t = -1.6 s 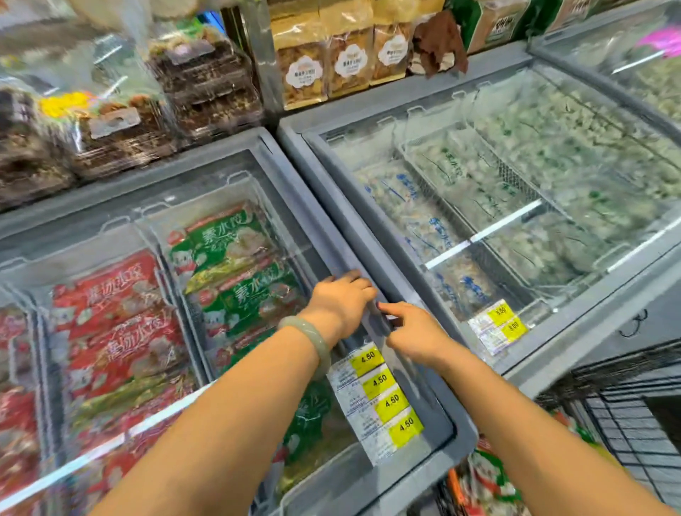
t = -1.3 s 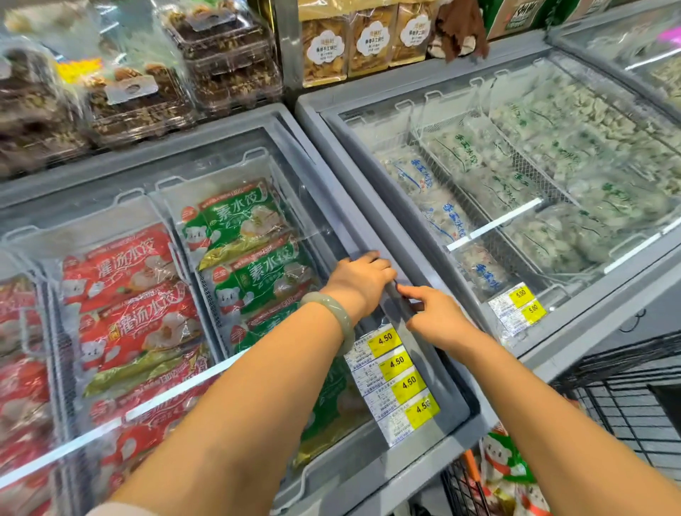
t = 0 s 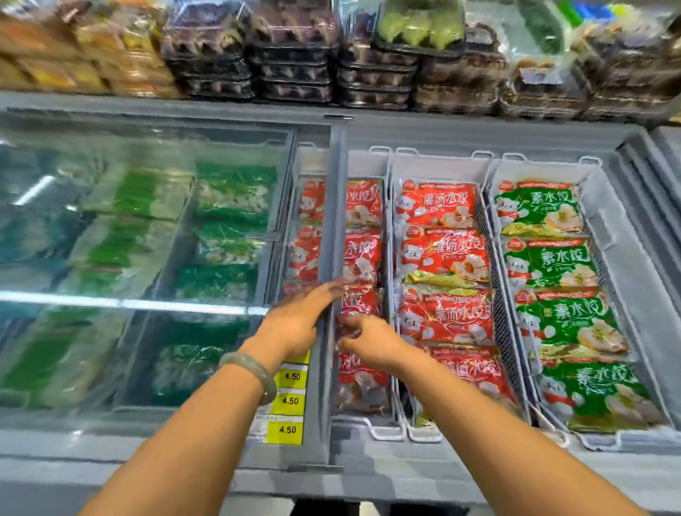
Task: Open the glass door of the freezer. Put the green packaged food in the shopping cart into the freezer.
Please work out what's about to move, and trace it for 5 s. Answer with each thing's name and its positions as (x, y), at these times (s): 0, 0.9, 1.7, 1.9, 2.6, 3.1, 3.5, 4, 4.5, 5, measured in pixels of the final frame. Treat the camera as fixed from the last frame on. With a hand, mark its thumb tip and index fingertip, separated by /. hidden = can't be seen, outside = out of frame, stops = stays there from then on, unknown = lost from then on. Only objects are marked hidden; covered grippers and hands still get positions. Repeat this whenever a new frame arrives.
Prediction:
sliding glass freezer door: (160, 285) (143, 272) hidden hidden hidden hidden hidden hidden hidden (290, 170)
left hand: (305, 323)/(345, 285) (295, 327)/(294, 310) outside outside outside outside outside outside outside outside
right hand: (341, 344)/(331, 328) (460, 392)/(445, 386) outside outside outside outside outside outside outside outside

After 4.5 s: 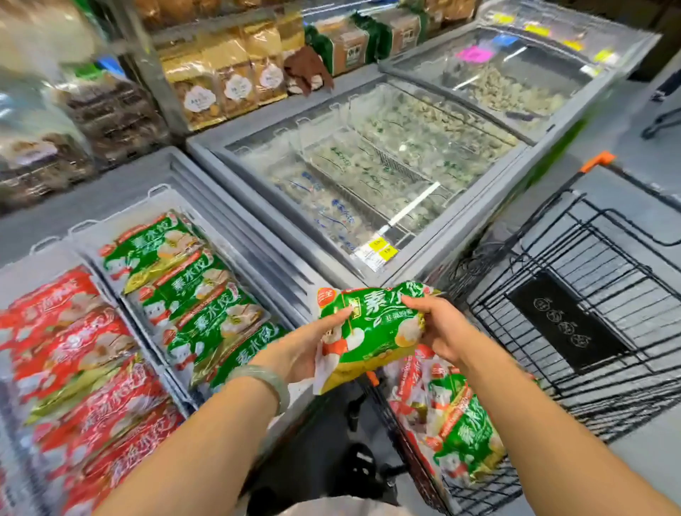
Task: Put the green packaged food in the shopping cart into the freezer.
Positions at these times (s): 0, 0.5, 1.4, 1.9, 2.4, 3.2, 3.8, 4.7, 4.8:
green dumpling bag: (370, 328) (186, 331) (136, 287) (148, 274) (176, 265) (150, 249) stops
left hand: (354, 313)/(364, 329) (132, 330)/(131, 343) (61, 275)/(88, 277) (79, 257)/(100, 265) (127, 257)/(130, 278) (116, 277)/(125, 275) (166, 295)/(175, 295) (435, 361)/(446, 370) (447, 369)/(457, 380)
right hand: (394, 303)/(388, 303) (233, 310)/(221, 316) (176, 273)/(178, 283) (191, 248)/(187, 255) (208, 228)/(211, 233) (205, 243)/(204, 242) (259, 283)/(255, 284) (516, 435)/(514, 443) (521, 427)/(520, 439)

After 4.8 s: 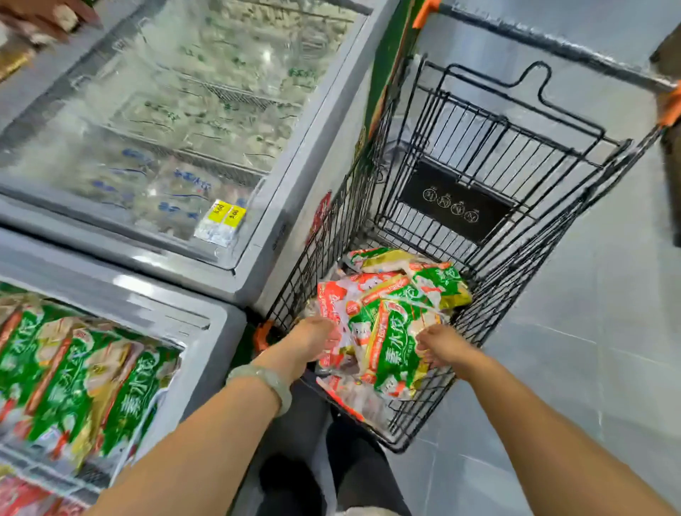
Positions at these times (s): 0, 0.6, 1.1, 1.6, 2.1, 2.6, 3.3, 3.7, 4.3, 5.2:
green dumpling bag: (400, 346) (394, 343) (394, 352) (338, 331) (149, 358) (33, 431) (57, 384) (21, 364) stops
left hand: (327, 324)/(340, 331) (337, 328)/(340, 332) (330, 321)/(337, 322) (240, 336)/(243, 344) outside/(4, 445) outside outside outside outside (298, 333)/(303, 336)
right hand: (423, 338)/(424, 351) (398, 328)/(409, 290) (393, 326)/(398, 321) (341, 294)/(343, 301) (136, 313)/(134, 342) outside (18, 345)/(29, 345) outside (74, 369)/(72, 373) (404, 351)/(405, 363)

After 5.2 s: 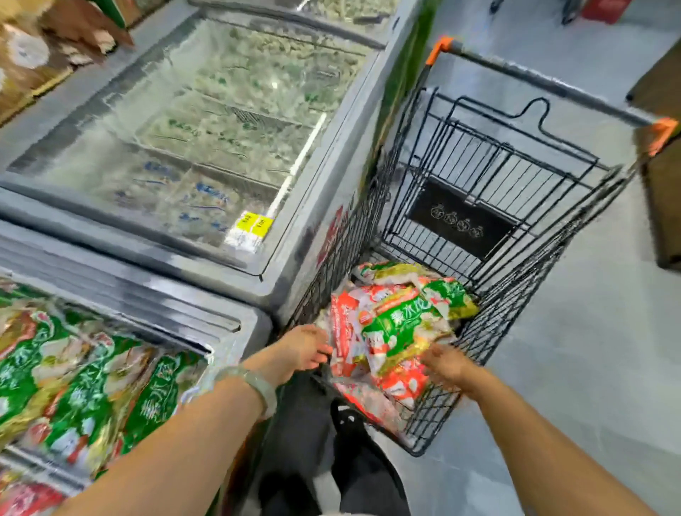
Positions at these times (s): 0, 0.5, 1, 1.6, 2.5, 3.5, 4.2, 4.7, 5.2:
green dumpling bag: (402, 328) (397, 334) (392, 341) (372, 314) (100, 412) (124, 400) (103, 384) (90, 382) (90, 382)
left hand: (323, 336)/(329, 339) (370, 327)/(371, 326) (361, 326)/(364, 327) (320, 333)/(324, 330) outside (56, 448)/(52, 447) (31, 432)/(8, 436) (21, 476)/(40, 468) (51, 465)/(42, 475)

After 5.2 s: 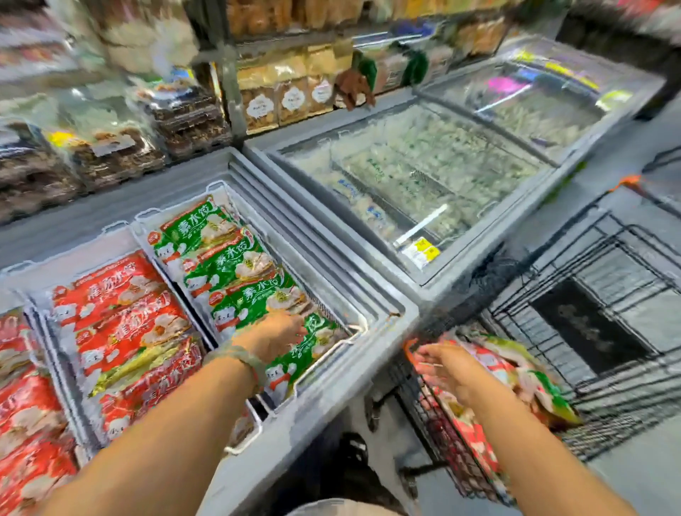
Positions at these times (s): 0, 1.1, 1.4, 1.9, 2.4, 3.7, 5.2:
green dumpling bag: (548, 396) (548, 396) (548, 396) (543, 387) (553, 383) (510, 415) (289, 330)
left hand: (299, 328)/(304, 328) (543, 390)/(555, 389) (523, 380)/(524, 383) (495, 369)/(499, 371) (488, 361)/(490, 364) (481, 394)/(490, 393) (236, 352)/(245, 351)
right hand: (423, 350)/(417, 353) (608, 396)/(598, 398) (583, 383)/(578, 383) (527, 390)/(540, 385) (562, 390)/(560, 388) (560, 420)/(552, 427) (325, 279)/(328, 296)

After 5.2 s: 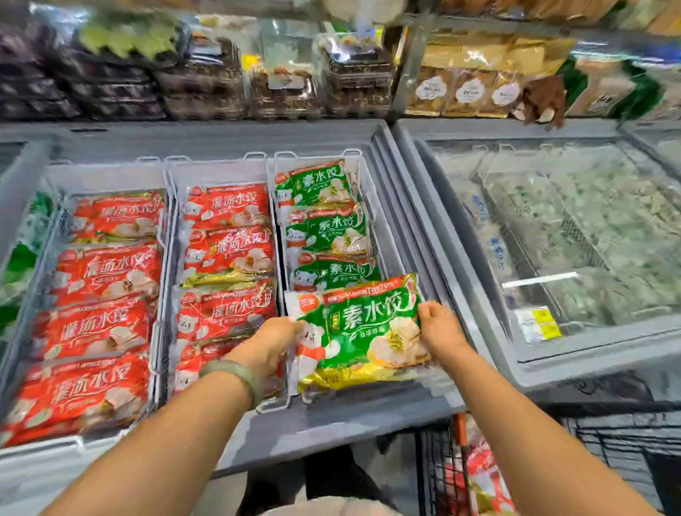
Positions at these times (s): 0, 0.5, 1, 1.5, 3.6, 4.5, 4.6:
green dumpling bag: (360, 334) (351, 338) (354, 338) (369, 353) hidden hidden hidden
green dumpling bag: (577, 478) (577, 478) (577, 478) (577, 478) (576, 474) (635, 502) (652, 515)
left hand: (304, 326)/(311, 329) (316, 344)/(324, 342) (313, 327)/(319, 327) (360, 344)/(366, 351) (564, 454)/(562, 462) (655, 506)/(661, 509) (665, 512)/(671, 515)
right hand: (421, 304)/(415, 321) (394, 330)/(392, 332) (396, 324)/(391, 329) (465, 422)/(463, 423) outside outside outside

